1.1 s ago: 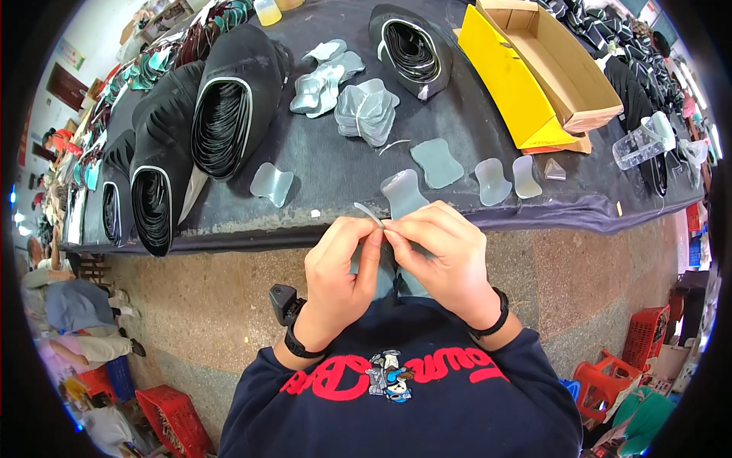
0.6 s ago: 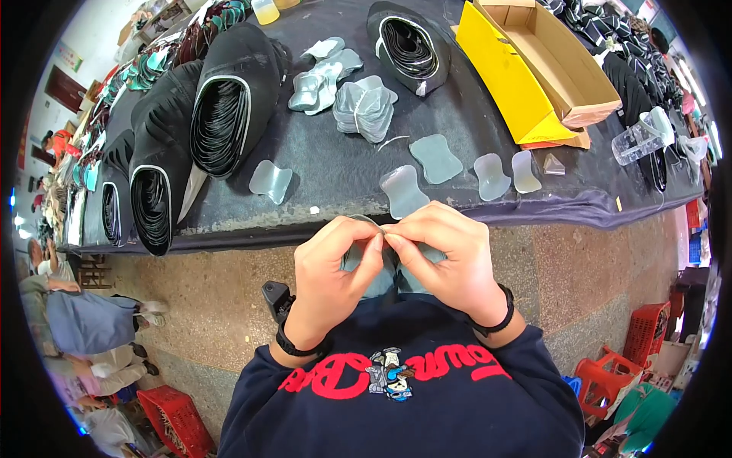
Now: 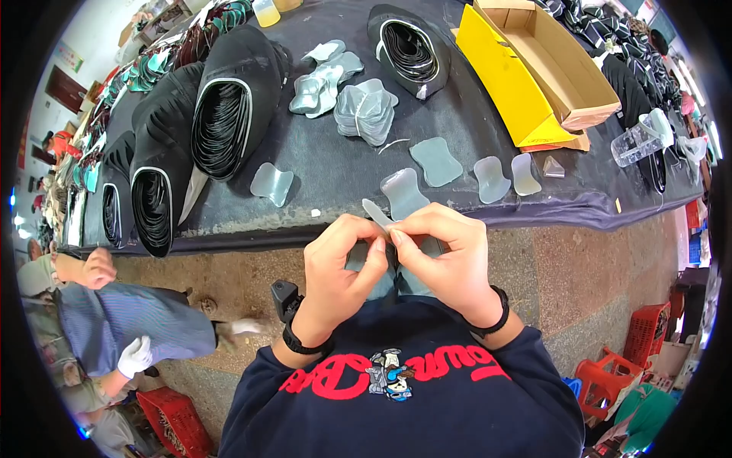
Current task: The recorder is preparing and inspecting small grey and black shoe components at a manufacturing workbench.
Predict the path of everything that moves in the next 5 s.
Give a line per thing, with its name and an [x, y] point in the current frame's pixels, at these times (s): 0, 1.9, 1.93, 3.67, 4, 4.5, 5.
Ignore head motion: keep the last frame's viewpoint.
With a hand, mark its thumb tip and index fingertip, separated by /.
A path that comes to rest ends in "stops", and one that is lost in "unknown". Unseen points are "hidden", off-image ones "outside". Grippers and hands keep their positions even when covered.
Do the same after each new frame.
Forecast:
grey translucent heel patch: [377, 214] [393, 213] [391, 211] [392, 208] [394, 202] [394, 218] [379, 218]
left hand: [380, 243]/[378, 237] [381, 226]/[382, 218] [380, 225]/[381, 218] [387, 225]/[381, 215] [384, 222]/[382, 210] [379, 224]/[380, 217] [373, 220]/[376, 204]
right hand: [396, 237]/[398, 228] [399, 223]/[405, 220] [399, 222]/[405, 219] [400, 214]/[404, 215] [404, 214]/[405, 215] [418, 214]/[420, 215] [401, 224]/[402, 221]

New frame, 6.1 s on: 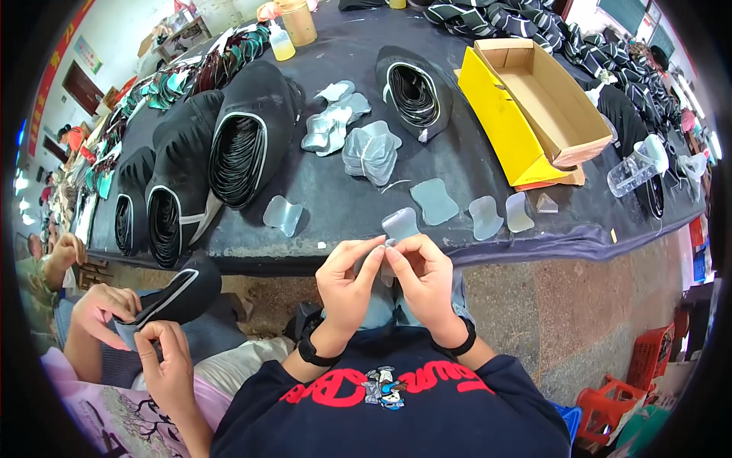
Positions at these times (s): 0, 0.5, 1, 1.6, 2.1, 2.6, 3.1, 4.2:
grey translucent heel patch: [385, 254] [364, 252] [316, 237] [102, 187] [307, 234] [419, 281] [390, 288] [434, 281]
clear backing film: [389, 249] [391, 254] [388, 263] [375, 264] [437, 268] hidden hidden hidden
left hand: [378, 250]/[378, 237] [342, 239]/[355, 234] [269, 230]/[279, 221] [72, 203]/[64, 191] [282, 215]/[288, 213] [407, 263]/[406, 256] [386, 265]/[383, 260] [434, 167]/[431, 145]
right hand: [392, 253]/[394, 252] [410, 252]/[412, 257] [432, 259]/[429, 259] [405, 259]/[404, 261] [461, 262]/[468, 259] [433, 278]/[428, 267] [398, 273]/[397, 278] [507, 268]/[448, 275]

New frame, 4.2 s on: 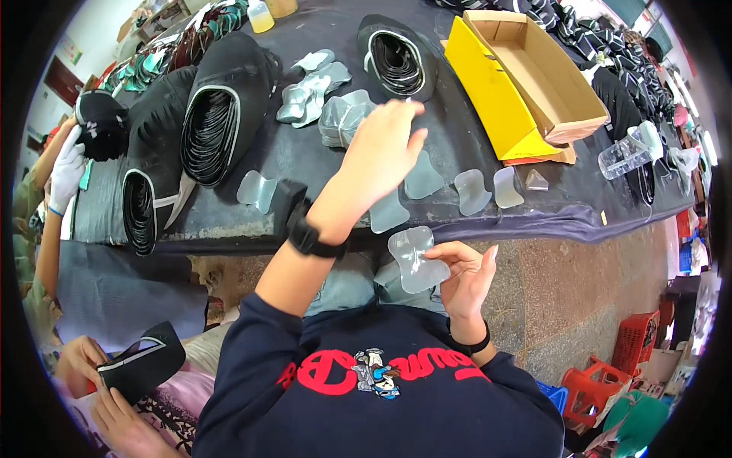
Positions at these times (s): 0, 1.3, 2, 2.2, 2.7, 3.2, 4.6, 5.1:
grey translucent heel patch: [417, 259] [442, 207] [443, 211] [443, 211] [443, 211] [443, 211] [443, 282] [453, 278]
black shoe upper with grey trim: hidden [244, 192] [365, 275] [365, 275] [376, 277] [373, 279] [381, 282] [394, 276]
left hand: [417, 137]/[415, 114] [137, 182]/[164, 124] [353, 245]/[361, 257] [348, 244]/[361, 258] [373, 248]/[376, 262] [374, 270]/[371, 267] [372, 293]/[372, 274] [396, 289]/[396, 276]
right hand: [496, 247]/[433, 253] [448, 212]/[453, 201] [385, 280]/[390, 257] [374, 280]/[380, 260] [405, 268]/[408, 269] [473, 255]/[474, 250] [446, 280]/[450, 268] [450, 277]/[453, 264]

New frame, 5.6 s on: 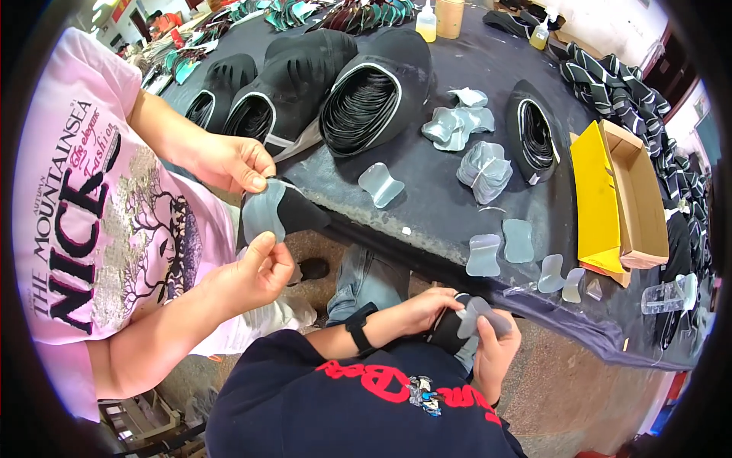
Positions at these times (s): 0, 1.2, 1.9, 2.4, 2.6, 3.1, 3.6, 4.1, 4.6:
grey translucent heel patch: [480, 317] hidden [448, 305] stops
black shoe upper with grey trim: [454, 324] [440, 322] stops
left hand: [459, 303]/[464, 302] [442, 287]/[450, 294] stops

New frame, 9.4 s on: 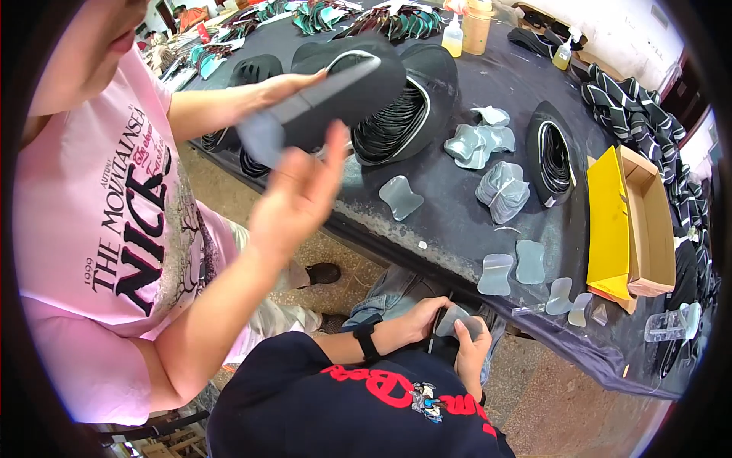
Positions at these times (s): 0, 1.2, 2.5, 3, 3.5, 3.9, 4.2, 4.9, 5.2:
grey translucent heel patch: [459, 323] [657, 388] [489, 352] [471, 249] stops
black shoe upper with grey trim: [445, 338] [556, 313] [525, 217] stops
left hand: [449, 302]/[458, 310] [413, 321]/[431, 332] [421, 336]/[446, 346] [447, 261]/[447, 258] [436, 228]/[459, 267] [425, 186]/[438, 207] [439, 193]/[448, 214] [449, 197]/[457, 214] [447, 219]/[453, 238]
right hand: [459, 322]/[460, 323] outside [461, 352]/[465, 343] [429, 316]/[424, 327] [426, 313]/[422, 326] stops

